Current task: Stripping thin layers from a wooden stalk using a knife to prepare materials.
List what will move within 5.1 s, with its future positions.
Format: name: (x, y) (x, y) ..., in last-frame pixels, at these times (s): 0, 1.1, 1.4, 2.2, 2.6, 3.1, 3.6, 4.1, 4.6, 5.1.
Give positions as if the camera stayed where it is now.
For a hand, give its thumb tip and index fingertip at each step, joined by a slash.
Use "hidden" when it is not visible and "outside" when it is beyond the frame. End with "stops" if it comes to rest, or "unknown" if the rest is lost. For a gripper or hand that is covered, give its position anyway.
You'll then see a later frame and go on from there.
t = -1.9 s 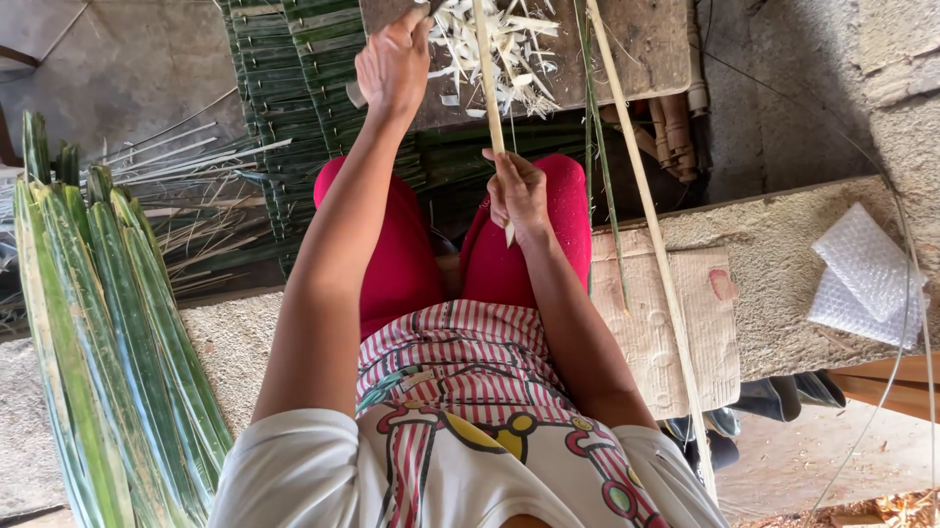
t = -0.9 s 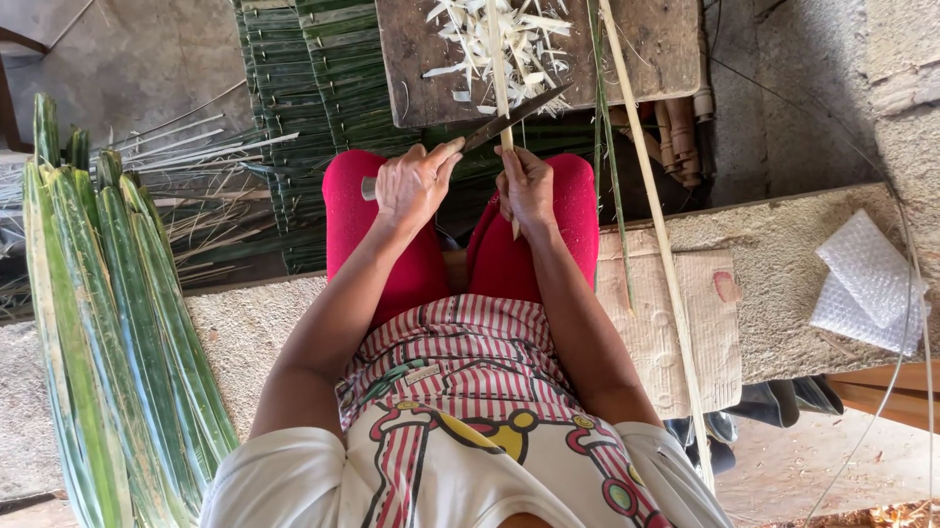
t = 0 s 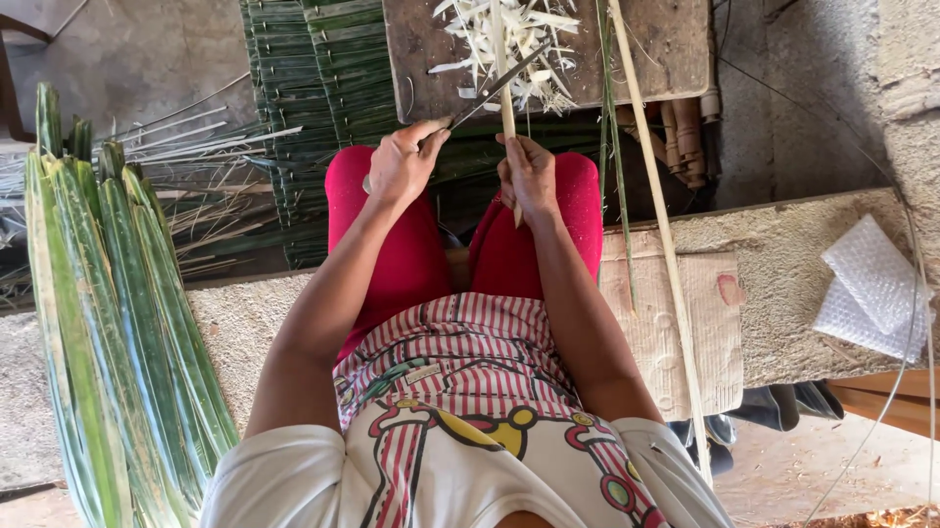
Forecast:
long knife: (458, 119) (375, 90) (432, 107) (464, 82) (452, 14) (429, 94) (412, 84) (426, 37) (437, 32) (453, 5)
pale wooden stalk: (505, 88) (550, 76) (561, 67) (564, 61) (570, 71) stops
pile of pale wood shavings: (507, 44) (507, 44) (507, 44) (507, 44) outside outside outside outside outside outside
left hand: (445, 134)/(447, 123) (367, 102)/(372, 98) (423, 112)/(427, 108) (444, 85)/(452, 91) (433, 22)/(441, 25) (404, 96)/(407, 95) (400, 83)/(402, 90) (391, 51)/(394, 52) (413, 42)/(418, 43) (440, 1)/(445, 2)
right hand: (509, 137)/(494, 138) (559, 129)/(539, 125) (575, 123)/(556, 125) (580, 122)/(556, 117) (584, 125)/(561, 120) (578, 121)/(559, 122) stops

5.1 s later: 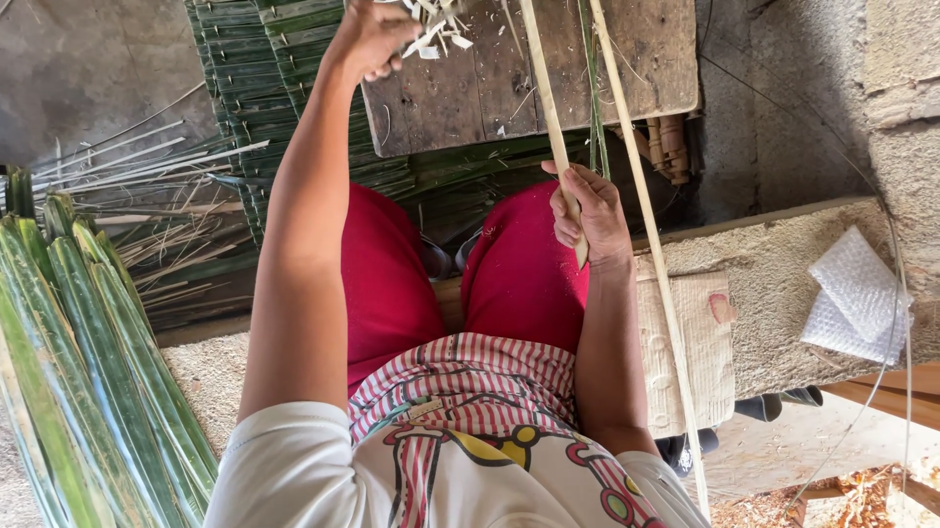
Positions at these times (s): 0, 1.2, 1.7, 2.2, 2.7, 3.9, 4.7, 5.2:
long knife: (427, 32) (379, 17) (458, 167) (463, 184) (461, 170) (472, 155) (458, 100) (459, 128)
pale wooden stalk: (551, 114) (523, 120) (503, 129) (503, 125) (500, 122) (497, 119) (507, 122) (559, 148)
pile of pale wood shavings: (438, 21) (422, 3) (397, 57) stops
left hand: (413, 30)/(418, 28) (359, 27)/(363, 35) (430, 188)/(438, 175) (445, 199)/(450, 186) (446, 183)/(451, 173) (457, 164)/(458, 161) (444, 121)/(438, 118) (443, 148)/(441, 137)
right hand: (567, 173)/(544, 162) (536, 188)/(518, 175) (523, 194)/(506, 193) (514, 185)/(501, 182) (511, 178)/(497, 173) (508, 173)/(494, 169) (519, 185)/(503, 167) (577, 215)/(561, 209)

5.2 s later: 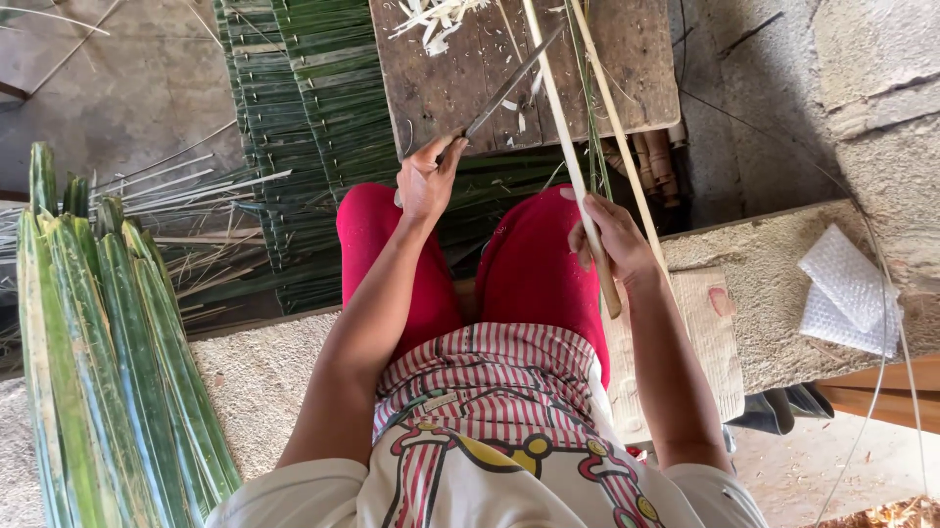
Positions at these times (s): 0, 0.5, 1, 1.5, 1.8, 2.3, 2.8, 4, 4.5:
long knife: (479, 122) (481, 129) (499, 118) (511, 117) (546, 136) (439, 67) (476, 103) (530, 96) (558, 111)
pale wooden stalk: (566, 139) (544, 145) (542, 157) (540, 156) (552, 155) (588, 153) (606, 211) (572, 228) (596, 232)
left hand: (465, 138)/(462, 131) (466, 148)/(465, 138) (509, 164)/(501, 165) (518, 169)/(510, 175) (538, 206)/(529, 211) (466, 114)/(463, 108) (504, 139)/(498, 143) (553, 135)/(541, 144) (576, 159)/(568, 167)
right hand: (584, 197)/(569, 197) (550, 182)/(538, 174) (548, 171)/(542, 146) (545, 174)/(540, 154) (555, 172)/(544, 166) (596, 183)/(583, 175) (634, 286)/(623, 290) (620, 405)/(621, 393) (625, 186)/(604, 186)

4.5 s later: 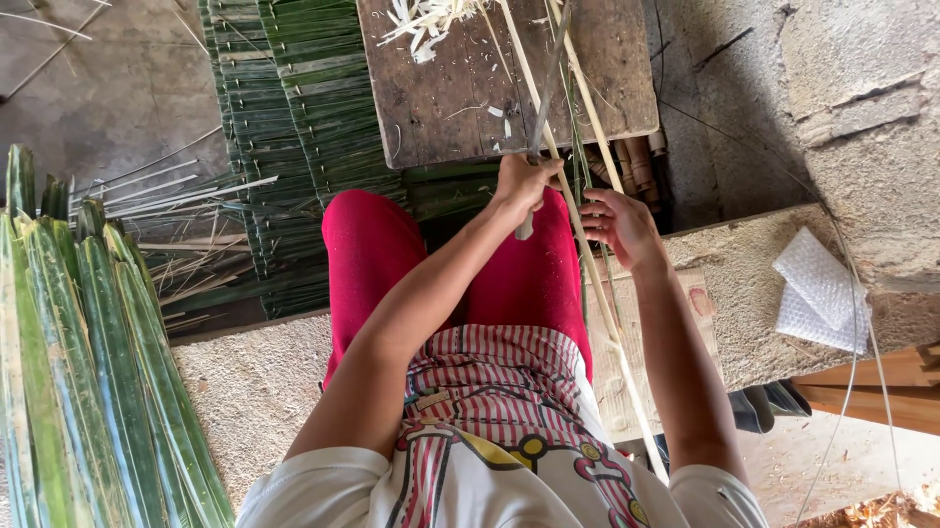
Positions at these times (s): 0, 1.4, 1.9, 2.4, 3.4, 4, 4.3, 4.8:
long knife: (542, 117) (588, 89) (580, 108) (575, 117) (582, 90) (579, 117) (559, 111) (562, 112)
pale wooden stalk: (580, 235) (589, 215) (581, 204) (581, 205) (588, 191) (591, 202) (578, 204) (578, 215)
left hand: (560, 164)/(552, 172) (582, 147)/(578, 145) (588, 180)/(580, 182) (589, 184)/(574, 190) (589, 146)/(585, 150) (597, 169)/(588, 181) (582, 164)/(572, 170) (574, 179)/(563, 179)
right hand: (607, 190)/(587, 191) (598, 318)/(585, 324) (634, 237)/(619, 233) (600, 217)/(575, 226) (610, 203)/(585, 198) (600, 230)/(580, 229) (587, 218)/(568, 218) (609, 188)/(563, 207)

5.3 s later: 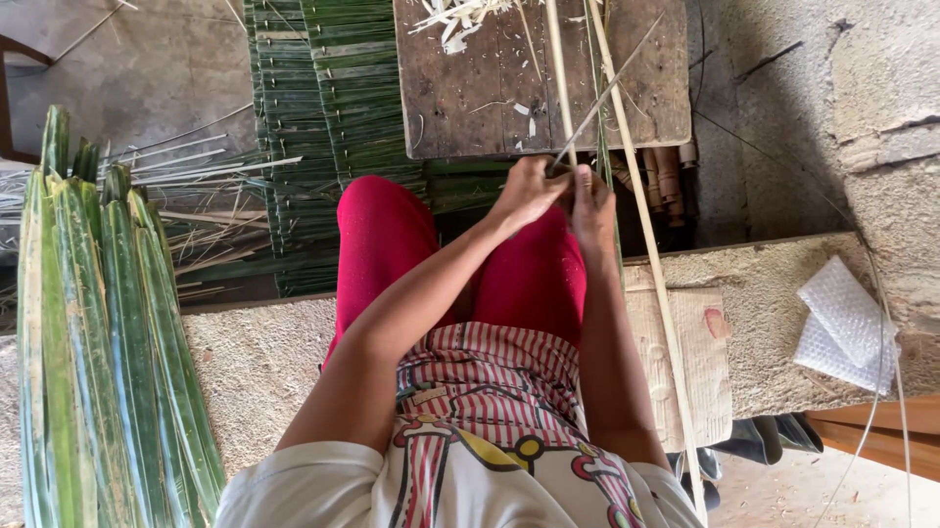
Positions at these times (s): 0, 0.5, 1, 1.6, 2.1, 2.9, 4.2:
long knife: (585, 123) (476, 82) (496, 105) (491, 86) (508, 84) (494, 89) (496, 10)
pale wooden stalk: (573, 164) (569, 178) (588, 207) stops
left hand: (577, 175)/(569, 181) (462, 115)/(460, 79) (491, 114)/(503, 99) (477, 91)/(487, 79) (495, 90)/(508, 84) (483, 95)/(494, 85) (487, 15)/outside
right hand: (583, 164)/(567, 175) (571, 177)/(565, 179) (584, 195)/(580, 195) (590, 193)/(581, 201) (588, 192)/(587, 187) (584, 195)/(579, 196) (586, 192)/(587, 185)

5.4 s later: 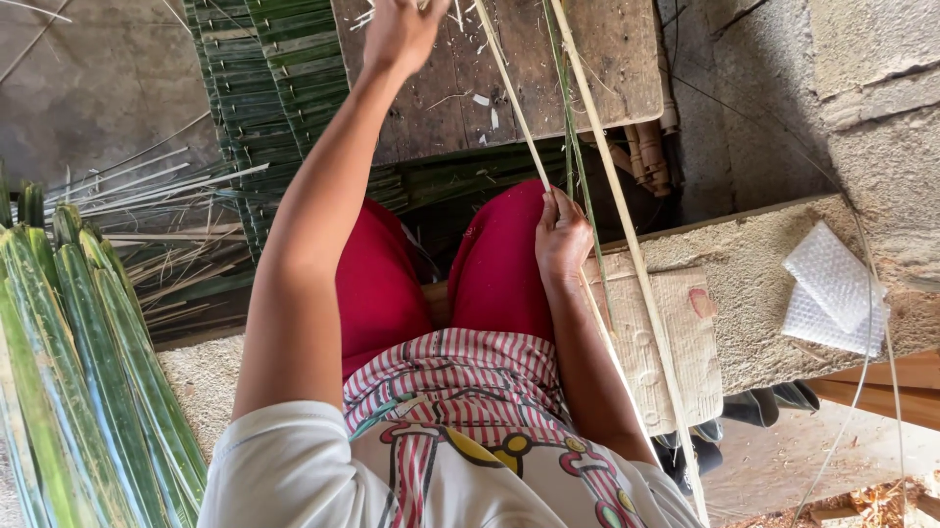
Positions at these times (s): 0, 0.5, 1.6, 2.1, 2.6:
long knife: hidden (459, 113) (452, 78) (441, 42) (441, 101)
left hand: outside (446, 132)/(453, 127) (437, 89)/(448, 72) (425, 47)/(440, 37) (427, 110)/(436, 98)

